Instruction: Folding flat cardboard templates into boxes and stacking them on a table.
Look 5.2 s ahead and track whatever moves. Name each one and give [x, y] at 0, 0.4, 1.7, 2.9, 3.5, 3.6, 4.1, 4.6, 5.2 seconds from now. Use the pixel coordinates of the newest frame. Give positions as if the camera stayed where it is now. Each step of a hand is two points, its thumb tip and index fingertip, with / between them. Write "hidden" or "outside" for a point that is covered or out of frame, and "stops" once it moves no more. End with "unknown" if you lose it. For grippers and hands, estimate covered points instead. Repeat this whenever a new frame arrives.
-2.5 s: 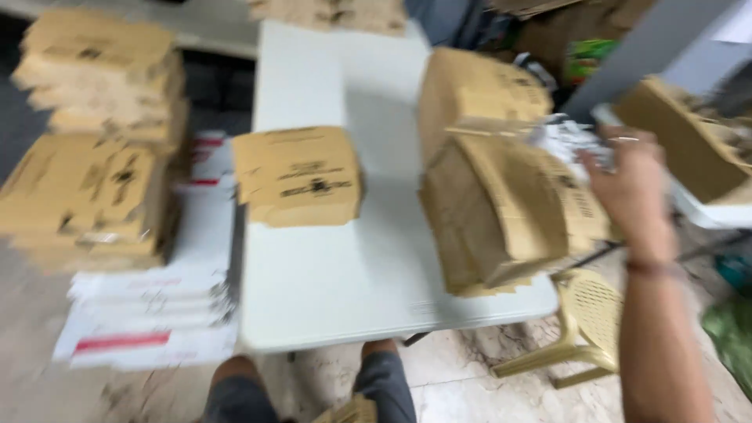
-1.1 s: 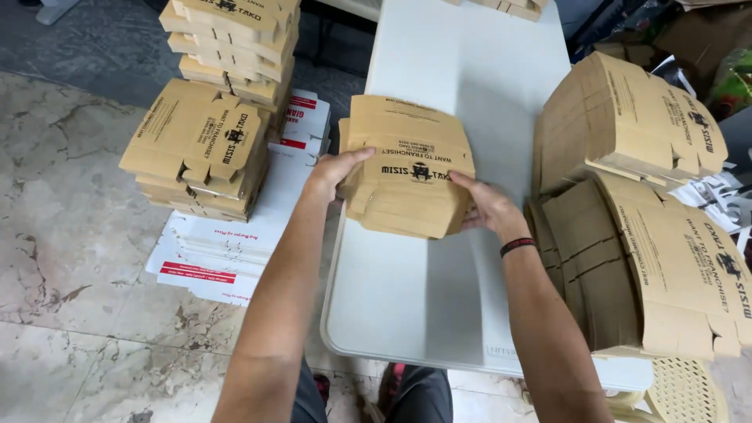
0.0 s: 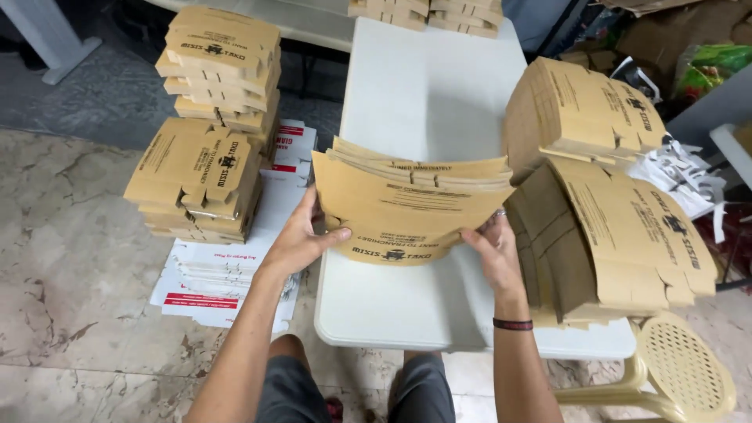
stack of brown printed cardboard box templates: [409, 206] [417, 212] [413, 220] [419, 217] [420, 219] [419, 221] [420, 210] [382, 198] [383, 157]
left hand: [352, 241]/[332, 185] [371, 243]/[334, 178] [364, 238]/[339, 196] [367, 251]/[340, 195] [366, 243]/[331, 187] [367, 246]/[331, 191] [362, 227]/[329, 184] [349, 185]/[330, 182] [355, 143]/[334, 144]
right hand: [460, 230]/[484, 187] [489, 223]/[520, 174] [453, 96]/[432, 128] [538, 207]/[528, 173] [480, 230]/[516, 181] [486, 226]/[497, 187] [481, 215]/[497, 189] [421, 178]/[437, 183] [424, 141]/[433, 147]

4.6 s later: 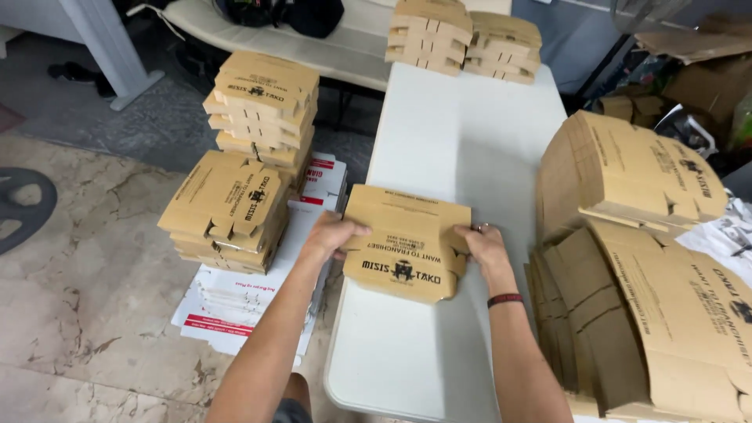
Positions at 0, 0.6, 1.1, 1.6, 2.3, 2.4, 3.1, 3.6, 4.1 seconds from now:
stack of brown printed cardboard box templates: [407, 243] [410, 199] [404, 197] [408, 196] [412, 197] [413, 198] [412, 196] [410, 204] [410, 204]
left hand: [373, 230]/[355, 224] [382, 188]/[362, 186] [381, 186]/[361, 184] [370, 190]/[355, 195] [377, 196]/[358, 197] [376, 194]/[358, 197] [366, 192]/[357, 196] [417, 307]/[419, 277] [724, 401]/[642, 310]
right hand: [449, 226]/[465, 232] [454, 188]/[463, 194] [452, 188]/[457, 196] [469, 213]/[469, 223] [470, 211]/[473, 231] [471, 211]/[474, 233] [477, 213]/[474, 232] outside outside

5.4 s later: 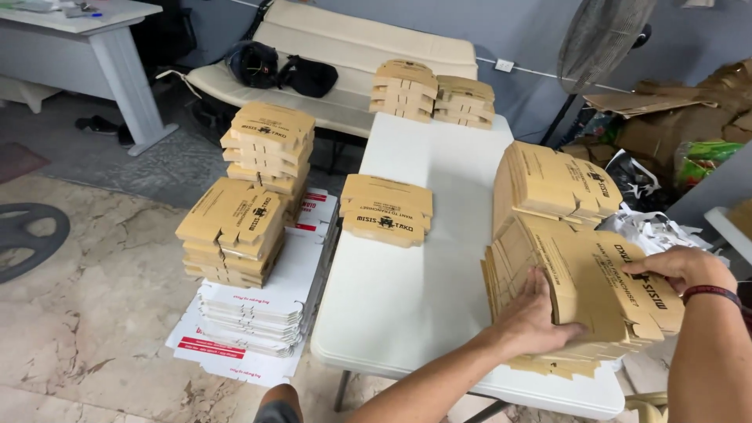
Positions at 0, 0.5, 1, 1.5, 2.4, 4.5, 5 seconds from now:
left hand: [588, 329]/[540, 267] [588, 328]/[540, 267] [585, 326]/[541, 268] [584, 326]/[540, 268] [583, 325]/[540, 268] [468, 336]/[472, 315] [431, 331]/[431, 319]
right hand: [618, 271]/[664, 267] [619, 264]/[635, 276] [626, 265]/[653, 272] stops

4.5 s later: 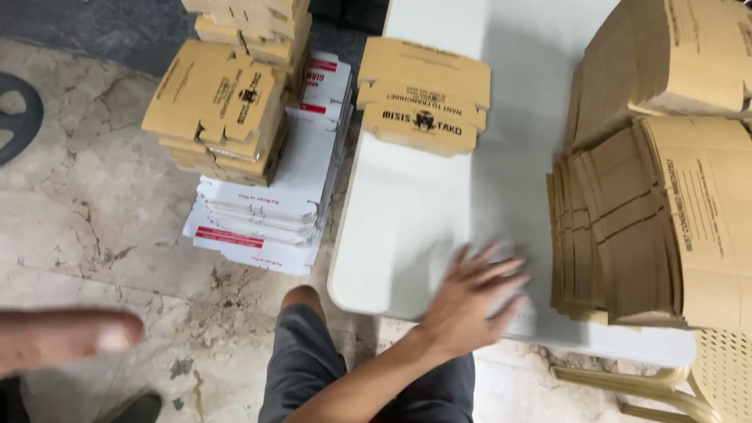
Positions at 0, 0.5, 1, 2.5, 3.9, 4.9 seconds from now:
stack of brown printed cardboard box templates: hidden hidden hidden [499, 195] [342, 355] [314, 406]
left hand: [529, 304]/[535, 270] [475, 282]/[476, 264] [437, 208]/[390, 124] [432, 211]/[424, 131] [323, 371]/[316, 346] [277, 389]/[278, 367]

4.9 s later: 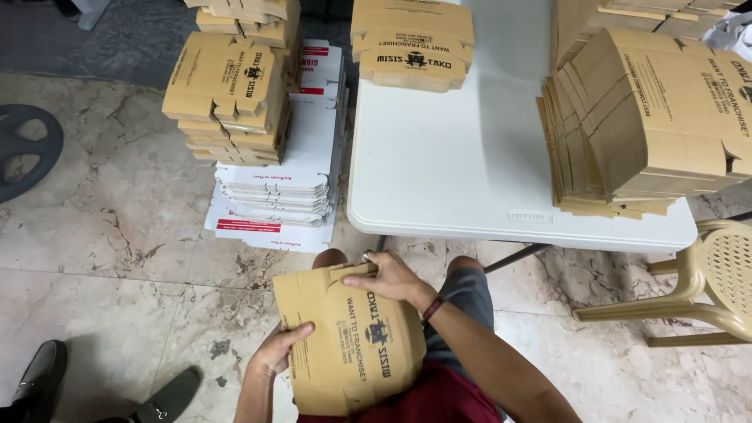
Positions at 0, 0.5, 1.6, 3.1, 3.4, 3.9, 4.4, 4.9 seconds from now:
stack of brown printed cardboard box templates: [349, 337] [337, 346] [345, 351] [337, 346] stops
left hand: [313, 327]/[312, 316] [325, 265]/[315, 298] [284, 290]/[278, 327] [256, 301]/[261, 334] stops
right hand: [345, 281]/[362, 256] [319, 316]/[350, 296] [400, 358]/[384, 335] [376, 340]/[363, 329] [376, 346]/[358, 334] [376, 321]/[360, 294] [371, 347]/[354, 328] [372, 340]/[357, 329]

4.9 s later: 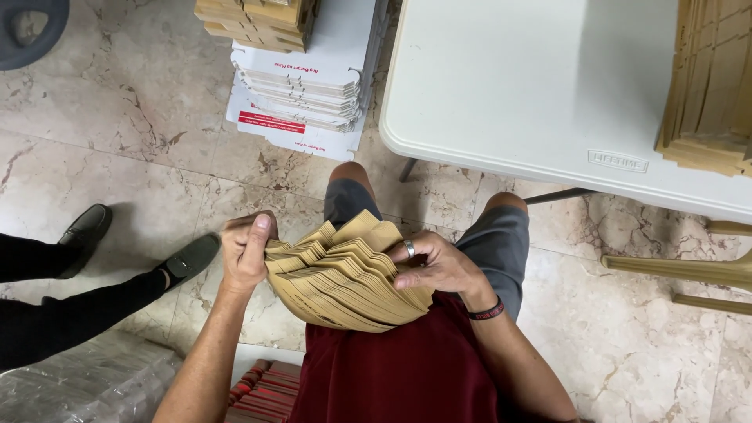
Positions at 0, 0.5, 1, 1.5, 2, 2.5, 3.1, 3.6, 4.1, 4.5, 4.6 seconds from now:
stack of brown printed cardboard box templates: [345, 280] [342, 275] [388, 263] [391, 267] [386, 264] [384, 258] [383, 236] [387, 260] stops
left hand: [262, 218]/[269, 256] [272, 212]/[267, 251] [336, 171]/[332, 215] [331, 185]/[321, 226] [324, 185]/[314, 225] [328, 181]/[322, 221] [330, 177]/[328, 218] [328, 181]/[322, 223] stops
right hand: [386, 285]/[371, 269] [384, 287]/[377, 265] [433, 274]/[439, 255] [429, 274]/[432, 256] [445, 252]/[438, 249] [453, 248]/[466, 248] [465, 233]/[452, 224] [451, 248]/[454, 261] [450, 247]/[467, 261] stops

